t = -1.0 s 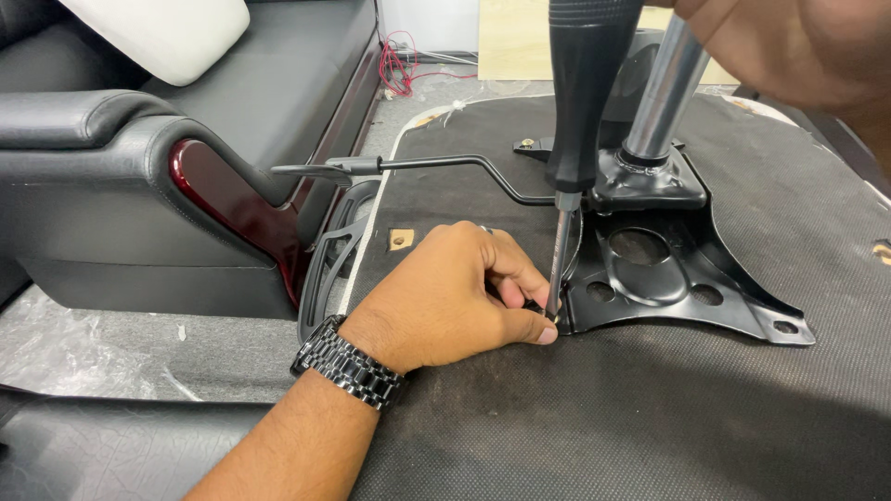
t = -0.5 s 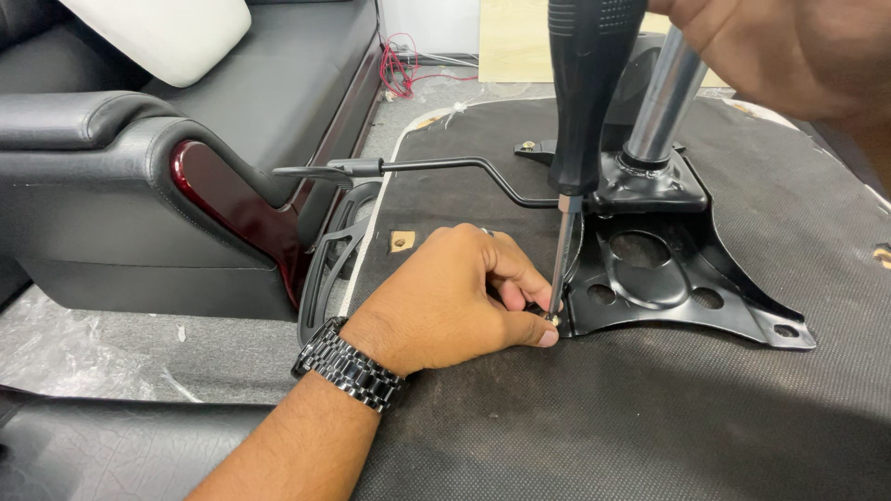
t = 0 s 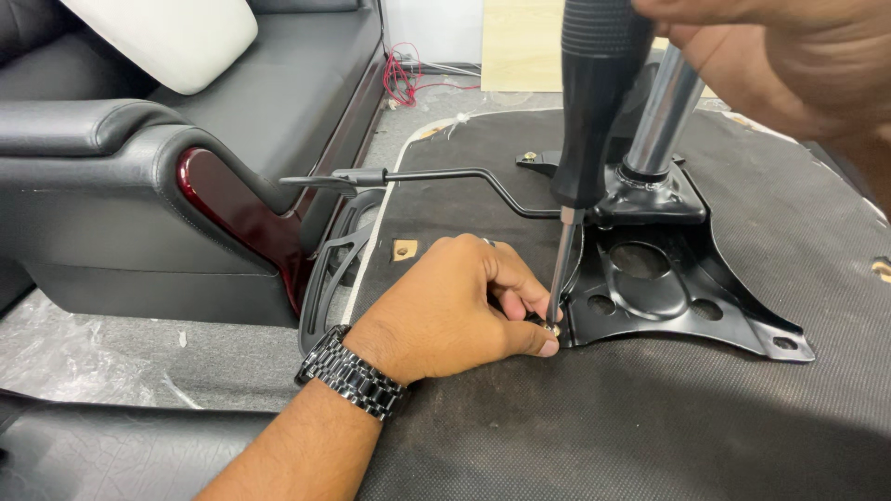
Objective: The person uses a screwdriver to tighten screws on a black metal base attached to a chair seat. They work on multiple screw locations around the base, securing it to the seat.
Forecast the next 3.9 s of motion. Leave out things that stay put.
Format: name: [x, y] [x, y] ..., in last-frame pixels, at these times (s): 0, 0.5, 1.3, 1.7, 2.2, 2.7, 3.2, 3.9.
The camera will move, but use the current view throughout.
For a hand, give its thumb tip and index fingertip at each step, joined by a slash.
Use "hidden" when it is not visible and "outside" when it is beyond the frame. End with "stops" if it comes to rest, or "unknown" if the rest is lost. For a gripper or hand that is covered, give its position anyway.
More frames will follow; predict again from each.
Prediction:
black-handled screwdriver: [582, 156] [547, 143] [569, 126] [585, 115] [574, 113] [581, 114] [571, 124] [569, 126]
small brass screw: [553, 330] [545, 329] [547, 309] [539, 315] [542, 316] [545, 318] [545, 320] [541, 324]
left hand: [553, 355]/[546, 325] [551, 350]/[541, 329] [552, 330]/[533, 313] [546, 337]/[537, 309] [547, 342]/[541, 315] [550, 343]/[538, 314] [552, 345]/[536, 320] [547, 350]/[535, 321]
right hand: outside/[652, 7] [566, 58]/outside [577, 37]/outside [627, 21]/outside outside outside [639, 27]/outside [580, 42]/outside

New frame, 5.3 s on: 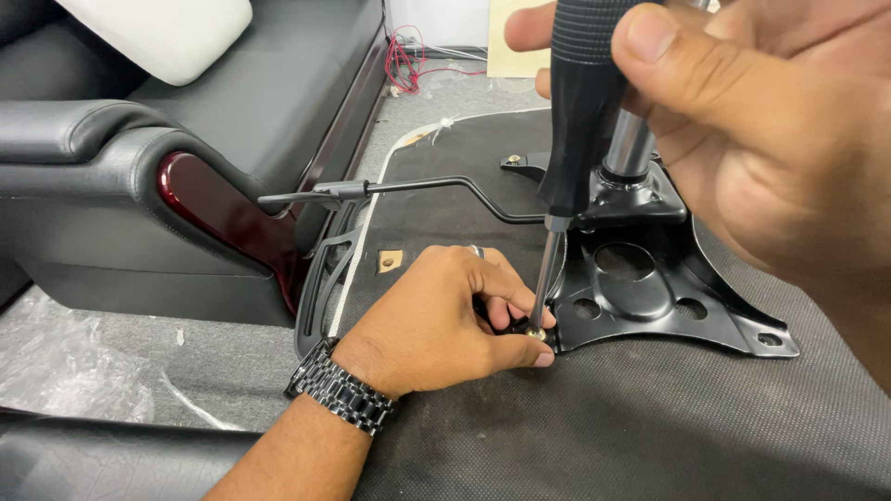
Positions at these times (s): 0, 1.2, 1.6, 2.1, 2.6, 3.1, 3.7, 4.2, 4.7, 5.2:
left hand: [549, 367]/[544, 329] [548, 357]/[533, 327] [546, 359]/[546, 326] [547, 358]/[539, 330] [547, 360]/[539, 327] [555, 361]/[511, 331] [551, 368]/[552, 327] [552, 357]/[542, 328] stops
right hand: [648, 26]/[569, 24] [674, 6]/[611, 65] [659, 20]/[598, 43] [664, 31]/[592, 35] [660, 1]/[583, 18] [652, 38]/[578, 51] outside/[609, 16] [637, 17]/outside outside outside

